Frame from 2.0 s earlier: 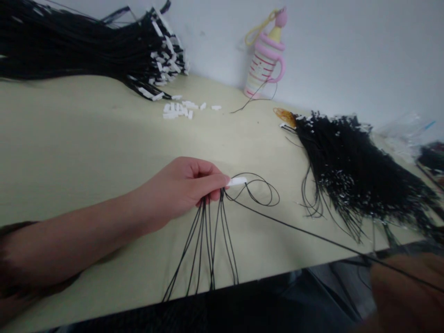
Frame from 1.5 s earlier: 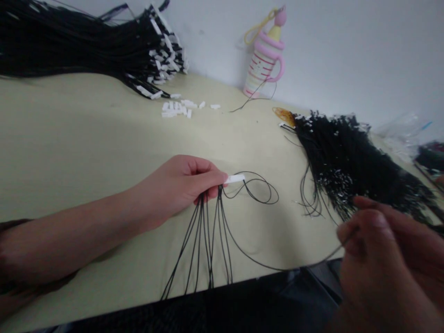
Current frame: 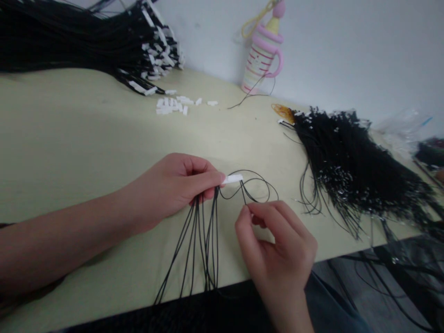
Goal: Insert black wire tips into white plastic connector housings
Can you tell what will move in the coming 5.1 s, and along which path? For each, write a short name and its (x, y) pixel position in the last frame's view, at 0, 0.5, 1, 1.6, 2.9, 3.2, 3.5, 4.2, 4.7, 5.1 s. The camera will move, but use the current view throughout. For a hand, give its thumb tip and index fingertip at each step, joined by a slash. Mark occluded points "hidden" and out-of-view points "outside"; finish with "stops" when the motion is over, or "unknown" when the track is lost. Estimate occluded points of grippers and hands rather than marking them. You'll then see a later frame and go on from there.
white plastic connector housing: (232, 179) (237, 192) (238, 195) (239, 192) (237, 196) (236, 185) (246, 207) (237, 189) (230, 176) (229, 176)
black wire harness: (205, 208) (206, 220) (207, 221) (207, 220) (202, 225) (202, 215) (193, 234) (207, 219) (203, 206) (203, 207)
left hand: (226, 178)/(211, 198) (231, 192)/(214, 211) (234, 195)/(216, 213) (231, 193)/(216, 211) (231, 196)/(218, 212) (229, 186)/(214, 203) (233, 203)/(218, 220) (231, 191)/(220, 206) (224, 176)/(216, 194) (227, 179)/(219, 192)
right hand: (250, 211)/(242, 218) (247, 210)/(239, 215) (250, 209)/(241, 210) (251, 206)/(242, 205) (286, 210)/(288, 190) (294, 208)/(291, 207) (263, 210)/(255, 203) (227, 232)/(222, 247) (242, 243)/(235, 224) unknown

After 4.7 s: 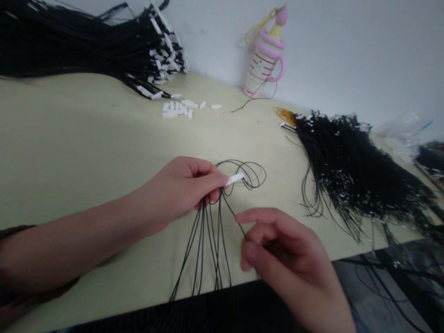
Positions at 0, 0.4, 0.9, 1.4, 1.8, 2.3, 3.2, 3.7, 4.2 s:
white plastic connector housing: (235, 179) (235, 179) (231, 175) (231, 174) (231, 173) (231, 173) (240, 189) (242, 200) (241, 170)
black wire harness: (210, 208) (210, 208) (205, 205) (205, 205) (205, 204) (205, 204) (208, 216) (210, 226) (207, 204)
left hand: (230, 179)/(221, 196) (232, 181)/(225, 195) (226, 177)/(217, 192) (227, 176)/(217, 190) (226, 176)/(217, 190) (229, 174)/(217, 189) (235, 191)/(221, 205) (238, 199)/(222, 215) (230, 169)/(211, 192)

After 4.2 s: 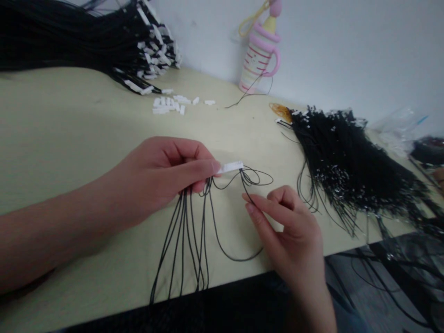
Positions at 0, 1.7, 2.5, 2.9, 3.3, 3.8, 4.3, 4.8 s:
white plastic connector housing: (231, 166) (227, 174) (223, 171) (224, 173) (226, 176) (226, 176) (230, 185) (230, 190)
black wire harness: (196, 203) (199, 206) (196, 204) (195, 204) (196, 205) (197, 205) (197, 213) (196, 217)
left hand: (219, 166)/(200, 189) (222, 177)/(206, 194) (218, 172)/(206, 189) (220, 173)/(204, 191) (221, 177)/(203, 196) (221, 176)/(201, 197) (225, 188)/(210, 204) (224, 190)/(209, 207)
right hand: (250, 210)/(241, 198) (213, 226)/(215, 207) (405, 203)/(408, 193) (249, 204)/(243, 209) (246, 202)/(240, 207) (247, 203)/(240, 208) (247, 205)/(243, 212) (241, 210)/(240, 219)

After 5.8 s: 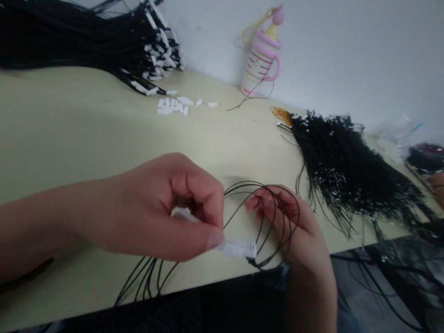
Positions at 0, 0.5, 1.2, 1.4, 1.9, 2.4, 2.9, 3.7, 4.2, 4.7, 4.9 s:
white plastic connector housing: (238, 249) (233, 188) (226, 172) (226, 173) (225, 171) (225, 171) (225, 172) (228, 175) (234, 194) (230, 163) (225, 156)
black wire harness: (166, 263) (199, 216) (198, 201) (199, 201) (197, 200) (196, 199) (196, 200) (198, 203) (198, 219) (193, 197) (183, 199)
left hand: (219, 230)/(203, 244) (228, 190)/(215, 203) (223, 175)/(217, 187) (222, 175)/(213, 189) (221, 177)/(211, 189) (221, 175)/(209, 188) (220, 173)/(211, 187) (223, 176)/(209, 192) (228, 194)/(214, 207) (220, 164)/(204, 182) (212, 161)/(204, 176)
right hand: (262, 204)/(258, 195) (242, 220)/(247, 215) (417, 257)/(346, 217) unknown

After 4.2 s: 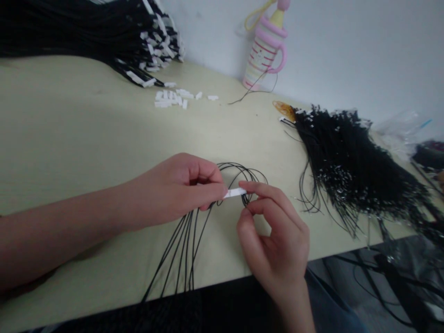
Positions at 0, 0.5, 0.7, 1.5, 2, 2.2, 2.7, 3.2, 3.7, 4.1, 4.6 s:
white plastic connector housing: (235, 192) (231, 159) (226, 151) (232, 185) (229, 169) (229, 168) (228, 164) (229, 168) (230, 168) stops
black wire harness: (197, 218) (192, 195) (180, 198) (196, 213) (198, 200) (198, 198) (200, 196) (202, 199) (204, 199) (201, 202) (199, 203)
left hand: (229, 192)/(214, 205) (221, 159)/(204, 180) (211, 156)/(203, 173) (226, 185)/(214, 200) (225, 170)/(217, 185) (226, 169)/(218, 185) (224, 167)/(215, 185) (224, 170)/(218, 188) (226, 171)/(218, 189) stops
right hand: (248, 211)/(242, 221) (255, 205)/(248, 197) (254, 209)/(247, 207) (259, 221)/(250, 212) (207, 226)/(201, 228) (211, 223)/(204, 230) (203, 228)/(201, 215) (204, 225)/(201, 221) (216, 227)/(207, 233) (205, 233)/(203, 240) (190, 239)/(196, 249)

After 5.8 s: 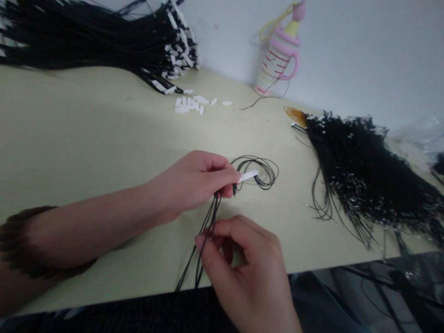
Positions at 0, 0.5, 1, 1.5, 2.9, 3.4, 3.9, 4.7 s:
white plastic connector housing: (248, 175) (248, 175) (247, 171) (248, 172) (247, 169) (244, 166) (245, 169) (250, 179)
black wire harness: (216, 203) (216, 203) (220, 199) (215, 201) (224, 198) (222, 196) (221, 197) (220, 205)
left hand: (243, 175)/(236, 192) (242, 176)/(236, 192) (241, 173)/(233, 191) (242, 174)/(234, 191) (242, 171)/(232, 189) (238, 167)/(232, 185) (240, 170)/(232, 189) (243, 179)/(230, 199)
right hand: (207, 240)/(206, 251) (197, 254)/(192, 242) (227, 235)/(217, 239) (203, 245)/(206, 249) (245, 223)/(238, 228) unknown

